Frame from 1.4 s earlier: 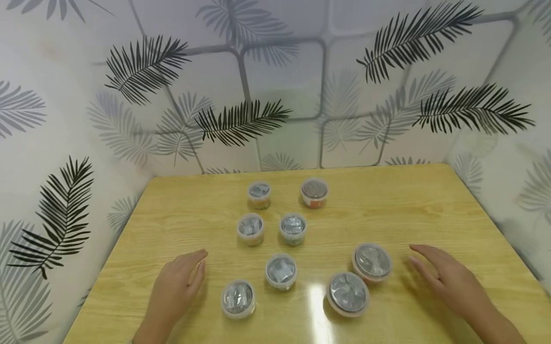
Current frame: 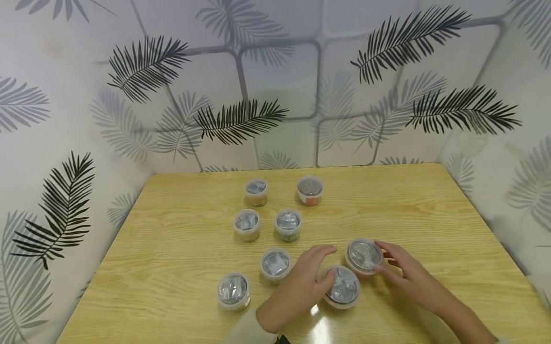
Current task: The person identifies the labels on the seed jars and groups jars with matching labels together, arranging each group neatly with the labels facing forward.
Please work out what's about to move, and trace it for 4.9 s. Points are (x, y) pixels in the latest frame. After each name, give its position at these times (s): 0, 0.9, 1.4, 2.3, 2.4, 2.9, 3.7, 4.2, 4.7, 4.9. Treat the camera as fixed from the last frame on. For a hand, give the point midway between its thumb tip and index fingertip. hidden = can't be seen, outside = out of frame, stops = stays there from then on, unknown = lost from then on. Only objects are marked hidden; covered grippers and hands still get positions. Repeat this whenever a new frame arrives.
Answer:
large clear seed jar with orange label: (364, 258) (364, 257) (362, 257) (351, 239) (346, 238) (327, 236) (318, 246) stops
left hand: (334, 251) (349, 242) (348, 239) (333, 222) (329, 223) (314, 224) (297, 230) (295, 233) stops
right hand: (369, 246) (361, 247) (362, 246) (354, 230) (350, 230) (329, 229) (323, 234) (323, 231) stops

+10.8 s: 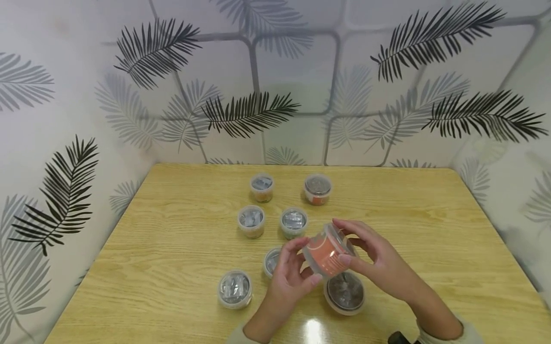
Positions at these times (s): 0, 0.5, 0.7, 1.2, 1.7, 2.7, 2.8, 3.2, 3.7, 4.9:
large clear seed jar with orange label: (328, 252) (327, 254) (326, 255) (326, 251) (325, 251) (325, 250) (325, 250) (326, 252) (326, 256) (341, 240)
left hand: (310, 250) (308, 248) (307, 247) (308, 248) (310, 250) (308, 250) (308, 251) (311, 253) (310, 252) (326, 238)
right hand: (333, 233) (332, 236) (331, 236) (331, 233) (331, 236) (332, 233) (332, 234) (332, 234) (330, 237) (346, 228)

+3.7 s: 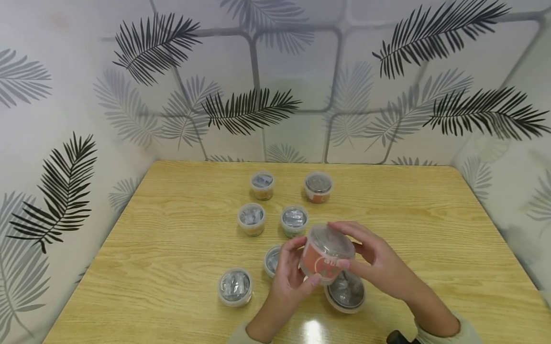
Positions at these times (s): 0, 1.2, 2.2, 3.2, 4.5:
large clear seed jar with orange label: (327, 254) (347, 241) (389, 214) (397, 227) (399, 227)
left hand: (311, 250) (327, 236) (374, 206) (382, 219) (383, 208)
right hand: (331, 236) (347, 226) (387, 204) (392, 218) (390, 219)

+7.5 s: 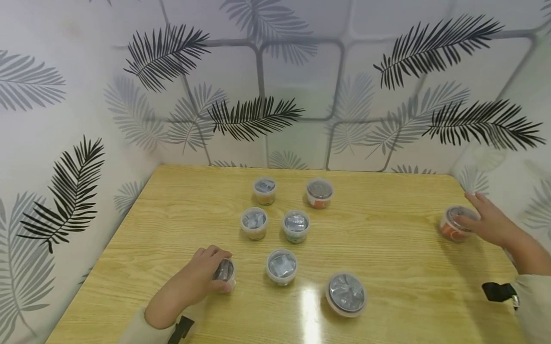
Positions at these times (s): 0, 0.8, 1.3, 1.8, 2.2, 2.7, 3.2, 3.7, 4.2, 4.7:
large clear seed jar with orange label: (345, 294) (345, 296) (347, 298) (348, 295) (348, 285) (356, 272) (346, 260) (335, 247) (333, 255) (332, 253)
left hand: (237, 263) (237, 263) (238, 263) (239, 259) (240, 258) (241, 256) (266, 247) (301, 244) (318, 245) (319, 248)
right hand: (441, 200) (335, 278) (334, 286) (334, 282) (335, 275) (344, 256) (341, 243) (340, 234) (341, 238) (343, 238)

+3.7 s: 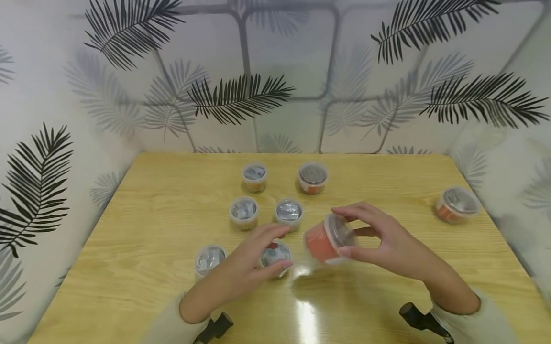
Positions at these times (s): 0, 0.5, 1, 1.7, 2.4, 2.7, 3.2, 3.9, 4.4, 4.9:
left hand: (293, 239) (311, 239) (313, 242) (316, 241) (316, 240) (315, 240) (315, 241) (320, 247) (316, 240) (314, 241)

